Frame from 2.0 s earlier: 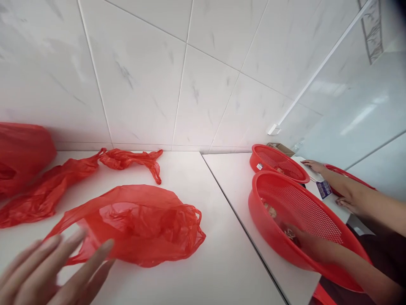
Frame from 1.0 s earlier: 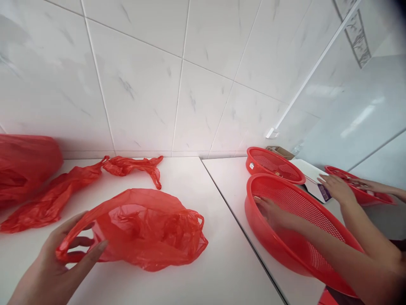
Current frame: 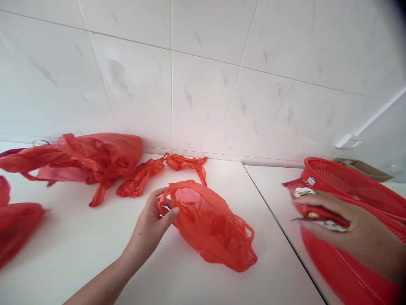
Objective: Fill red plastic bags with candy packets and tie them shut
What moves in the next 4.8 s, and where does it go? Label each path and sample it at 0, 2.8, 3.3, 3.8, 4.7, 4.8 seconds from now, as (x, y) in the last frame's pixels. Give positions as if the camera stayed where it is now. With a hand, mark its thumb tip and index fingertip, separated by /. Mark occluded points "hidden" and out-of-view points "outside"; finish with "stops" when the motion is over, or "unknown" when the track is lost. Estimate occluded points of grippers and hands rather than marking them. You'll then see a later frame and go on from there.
red plastic bag: (209, 225) (224, 210) (224, 211) (221, 209) (206, 200) (204, 204)
handful of candy packets: (315, 208) (198, 220) (198, 220) (198, 220) hidden hidden
left hand: (178, 206)/(170, 192) (167, 215)/(168, 208) (167, 214)/(168, 207) (167, 214)/(167, 207) (174, 152)/(171, 159) (178, 155)/(176, 163)

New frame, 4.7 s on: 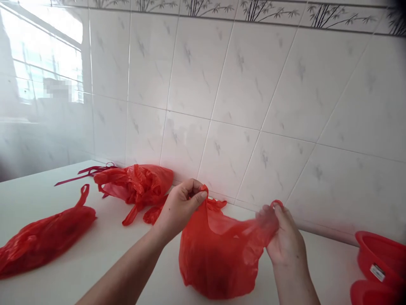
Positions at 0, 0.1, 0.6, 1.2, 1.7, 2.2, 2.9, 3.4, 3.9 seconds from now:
red plastic bag: (222, 252) (220, 255) (219, 269) (224, 265) (223, 269) (225, 262) (232, 271) (230, 279) (143, 243)
left hand: (206, 193)/(203, 197) (209, 196)/(206, 202) (226, 241)/(231, 222) (216, 221)/(218, 224) (216, 228)/(215, 231) (215, 233)/(215, 239) outside (208, 288)/(235, 259) (131, 233)/(148, 231)
right hand: (275, 203)/(274, 206) (276, 203)/(267, 205) (224, 217)/(226, 237) (240, 229)/(223, 224) (228, 229)/(224, 227) (237, 219)/(228, 215) (236, 236)/(231, 233) (240, 228)/(235, 232) (223, 234)/(221, 229)

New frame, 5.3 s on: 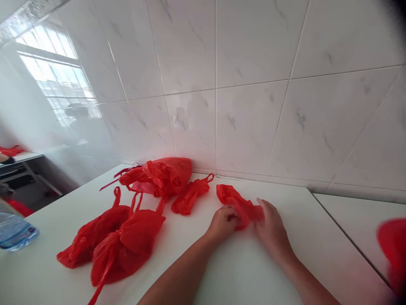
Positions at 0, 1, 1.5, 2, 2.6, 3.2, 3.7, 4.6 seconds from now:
red plastic bag: (240, 206) (249, 214) (245, 202) (231, 202) (261, 217) (269, 226) (268, 233) (253, 232)
left hand: (237, 222)/(241, 221) (233, 217)/(235, 214) (229, 203)/(226, 192) (217, 197)/(217, 198) (221, 201)/(223, 205) (243, 214)/(243, 213) (239, 243)/(245, 230) (235, 227)/(235, 215)
right hand: (256, 217)/(255, 201) (265, 221)/(261, 216) (249, 217)/(250, 217) (264, 220)/(271, 222) (297, 206)/(293, 211) (290, 214)/(282, 213) (299, 213)/(290, 211) (286, 252)/(273, 239)

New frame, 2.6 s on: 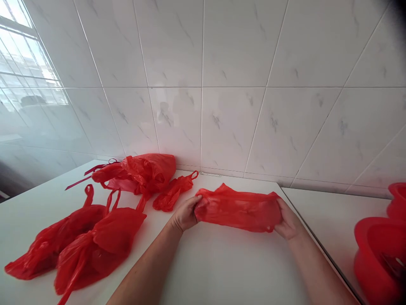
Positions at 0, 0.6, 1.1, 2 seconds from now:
red plastic bag: (238, 209) (244, 216) (243, 222) (230, 223)
left hand: (204, 196)/(205, 199) (222, 206)/(222, 205) (219, 233)/(225, 221) (216, 219)/(216, 209)
right hand: (268, 198)/(264, 202) (262, 205)/(255, 205) (268, 204)/(262, 202) (257, 237)/(248, 227)

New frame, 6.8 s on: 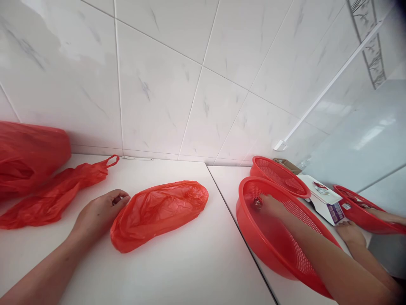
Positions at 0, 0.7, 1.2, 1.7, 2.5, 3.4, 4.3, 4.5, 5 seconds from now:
red plastic bag: (160, 213) (160, 213) (160, 213) (162, 207) (166, 197) (170, 206) (184, 234) (180, 233) (174, 229)
handful of candy packets: hidden (211, 192) (160, 214) (160, 214) (154, 205) hidden hidden hidden hidden
left hand: (127, 199)/(126, 204) (125, 198)/(124, 207) (123, 195)/(119, 208) (117, 192)/(117, 205) (104, 187)/(100, 193) (70, 134)/(65, 143) (180, 209)/(188, 194) (167, 195)/(171, 201) (162, 192)/(157, 200)

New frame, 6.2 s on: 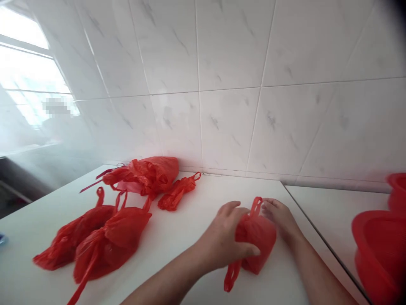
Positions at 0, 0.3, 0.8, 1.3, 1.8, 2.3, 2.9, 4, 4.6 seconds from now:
red plastic bag: (255, 239) (248, 233) (129, 182) (106, 210) stops
red plastic bag: (177, 193) (177, 193) (177, 193) (180, 188) (222, 195) (221, 200) (234, 192) (222, 203) (244, 202)
left hand: (254, 255)/(249, 213) (222, 231)/(239, 219) (107, 193)/(112, 177) (176, 197)/(175, 185) (210, 201)/(212, 200) (201, 196)/(201, 200) (210, 204)/(207, 199) (198, 201)/(196, 198) (211, 203)/(212, 202)
right hand: (263, 202)/(262, 201) (261, 205)/(260, 204) (260, 206)/(259, 203) (259, 207)/(256, 205) (233, 203)/(236, 196) (240, 202)/(240, 202) (242, 201)/(242, 198) (263, 192)/(261, 194) (240, 201)/(241, 208)

